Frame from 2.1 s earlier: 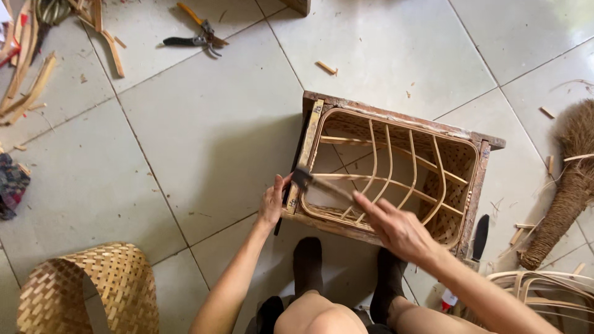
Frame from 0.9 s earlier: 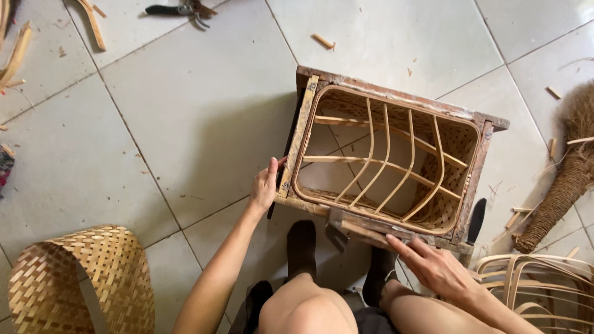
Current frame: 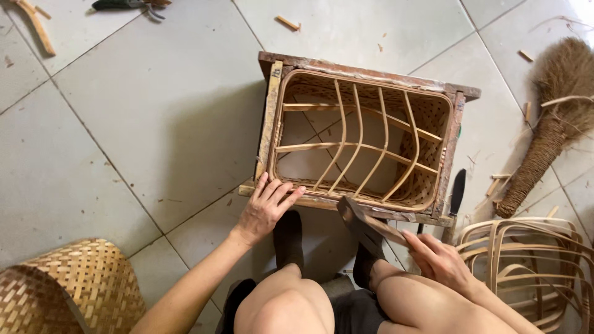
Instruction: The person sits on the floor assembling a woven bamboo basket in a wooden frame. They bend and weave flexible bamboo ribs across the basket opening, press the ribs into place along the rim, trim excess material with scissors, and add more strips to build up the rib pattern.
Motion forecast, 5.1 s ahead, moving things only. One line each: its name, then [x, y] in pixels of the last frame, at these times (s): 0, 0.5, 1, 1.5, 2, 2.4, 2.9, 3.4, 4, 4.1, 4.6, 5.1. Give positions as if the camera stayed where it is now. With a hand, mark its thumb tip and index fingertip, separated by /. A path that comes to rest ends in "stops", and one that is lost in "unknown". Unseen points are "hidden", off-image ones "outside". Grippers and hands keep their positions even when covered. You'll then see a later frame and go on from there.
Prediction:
claw hammer with wooden handle: [381, 228] [404, 247] [455, 229] [467, 154] [446, 126] [391, 111] [313, 120] [306, 196] [430, 243] [431, 244] [461, 209] [514, 142]
left hand: [283, 204]/[302, 186] [281, 208]/[300, 190] [259, 178]/[246, 154] [262, 182]/[248, 159] [265, 174]/[252, 156] [271, 172]/[257, 153] [259, 162]/[258, 153] [246, 158]/[259, 152] [308, 215]/[326, 198] [306, 216]/[326, 199] [349, 233]/[370, 211] [461, 201]/[438, 185]
right hand: [413, 254]/[405, 226] [437, 289]/[434, 259] [463, 267]/[475, 248] [460, 187]/[478, 166] [445, 165]/[458, 142] [402, 148]/[410, 120] [336, 148]/[330, 119] [344, 214]/[329, 189] [441, 273]/[444, 251] [442, 276]/[446, 255] [462, 242]/[471, 223] [504, 174]/[505, 163]

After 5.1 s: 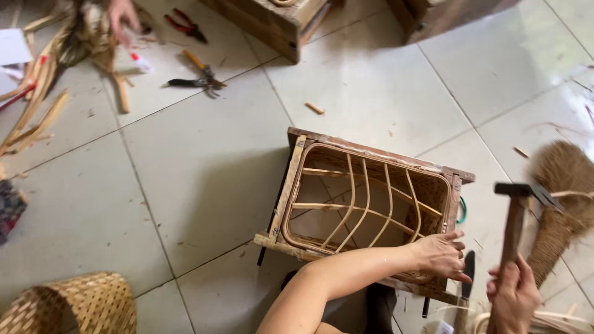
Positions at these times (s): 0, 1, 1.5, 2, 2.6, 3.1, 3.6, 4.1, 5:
claw hammer with wooden handle: [516, 232] [420, 259] [411, 261] [393, 269] [393, 269] [406, 259] [518, 54] outside [456, 205]
wooden frame mold with ribbed basket: [367, 213] [253, 152] [181, 162] [165, 159] [157, 160] [152, 146] [199, 113] stops
green-handled scissors: [461, 210] [461, 210] [461, 210] [453, 219] [499, 252] stops
wooden frame mold with ribbed basket: [450, 16] [450, 16] [450, 16] [450, 16] [450, 16] [450, 16] [450, 16] outside [451, 125]
left hand: [468, 286]/[445, 266] [337, 139]/[341, 134] [251, 152]/[257, 122] [211, 169]/[194, 139] [210, 178]/[198, 149] [211, 184]/[200, 156] [221, 101]/[212, 60] outside [253, 165]/[256, 134]
right hand: [510, 264]/[511, 252] [422, 275]/[425, 261] [409, 279]/[423, 265] [432, 232]/[448, 219] [425, 274]/[432, 270] [394, 279]/[393, 286] [491, 93]/[490, 107] [490, 6]/[488, 27] [428, 246]/[434, 247]

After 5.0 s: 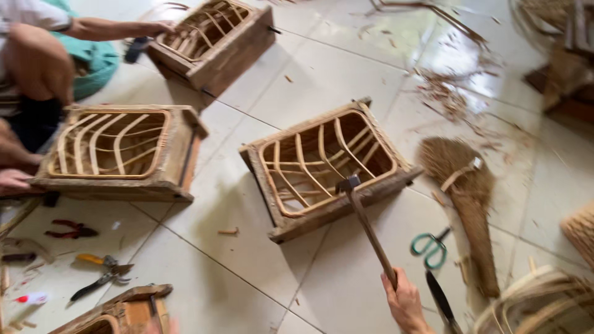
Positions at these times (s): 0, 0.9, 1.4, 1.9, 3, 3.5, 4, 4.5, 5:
claw hammer with wooden handle: [369, 232] [406, 319] [432, 333] stops
wooden frame mold with ribbed basket: [329, 169] [305, 212] [290, 237] [292, 268] [319, 306] stops
bunch of bent bamboo ribs: [320, 162] [320, 162] [320, 162] [320, 162] [318, 244] [323, 246] [321, 230] [334, 236] [344, 231]
left hand: [194, 308]/[180, 278] [279, 217]/[283, 208] [324, 266]/[328, 245] [329, 308]/[323, 279] outside [288, 317]/[257, 302] [287, 319]/[262, 306] stops
right hand: [384, 271]/[389, 268] outside unknown

